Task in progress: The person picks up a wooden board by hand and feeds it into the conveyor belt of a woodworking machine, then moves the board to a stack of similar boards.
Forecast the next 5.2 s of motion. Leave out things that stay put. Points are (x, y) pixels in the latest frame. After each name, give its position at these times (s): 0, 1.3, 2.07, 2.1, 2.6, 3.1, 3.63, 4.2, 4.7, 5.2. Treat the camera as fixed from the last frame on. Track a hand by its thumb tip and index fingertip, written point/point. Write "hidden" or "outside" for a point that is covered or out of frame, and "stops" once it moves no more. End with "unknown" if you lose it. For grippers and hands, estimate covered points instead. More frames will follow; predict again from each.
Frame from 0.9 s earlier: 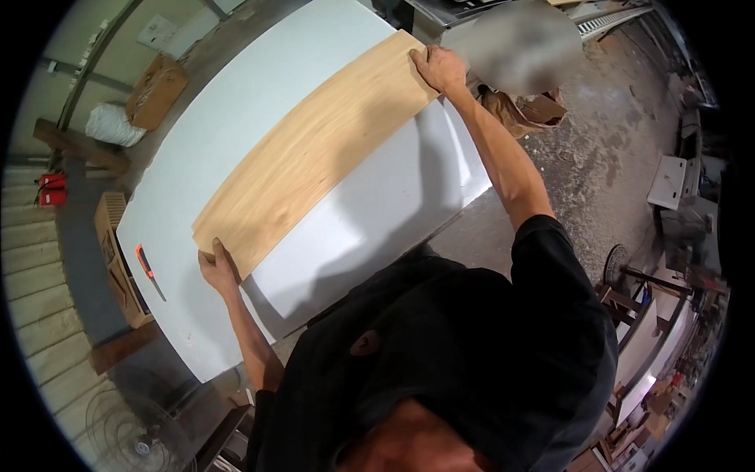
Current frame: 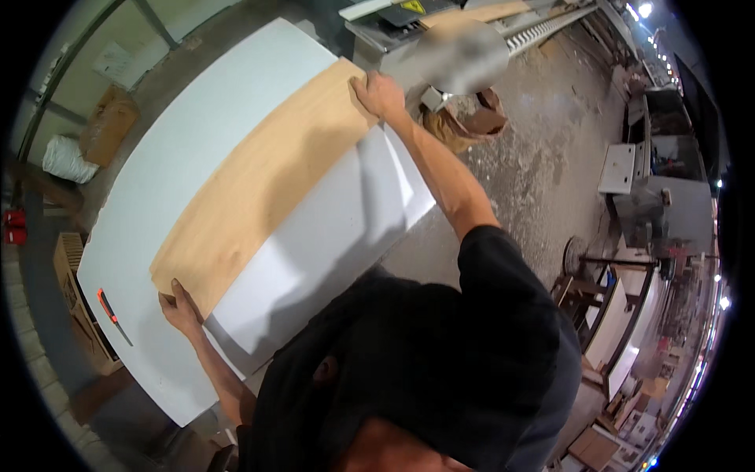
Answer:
light wooden board: (474, 15) (358, 55) (306, 114) (298, 119) (265, 181) (303, 295) hidden hidden hidden hidden
stack of light wooden boards: (260, 183) (310, 128) (310, 128) (310, 128) (275, 236) (260, 300) (221, 326) (293, 319) (328, 343) (475, 367)
left hand: (174, 282)/(169, 282) (263, 112)/(258, 115) (183, 237)/(181, 236) (177, 252)/(176, 250) (179, 287)/(175, 288) (197, 309)/(188, 297) (188, 347)/(161, 329) (181, 368)/(149, 344) (176, 350)/(160, 322) (238, 281)/(257, 259)
right hand: (353, 81)/(371, 84) (436, 38)/(447, 28) (413, 48)/(424, 42) (407, 54)/(419, 46) (352, 87)/(367, 85) (468, 213)/(459, 212) (475, 176)/(466, 152) (462, 212)/(441, 166) (461, 218)/(441, 228) (514, 335)/(490, 333)

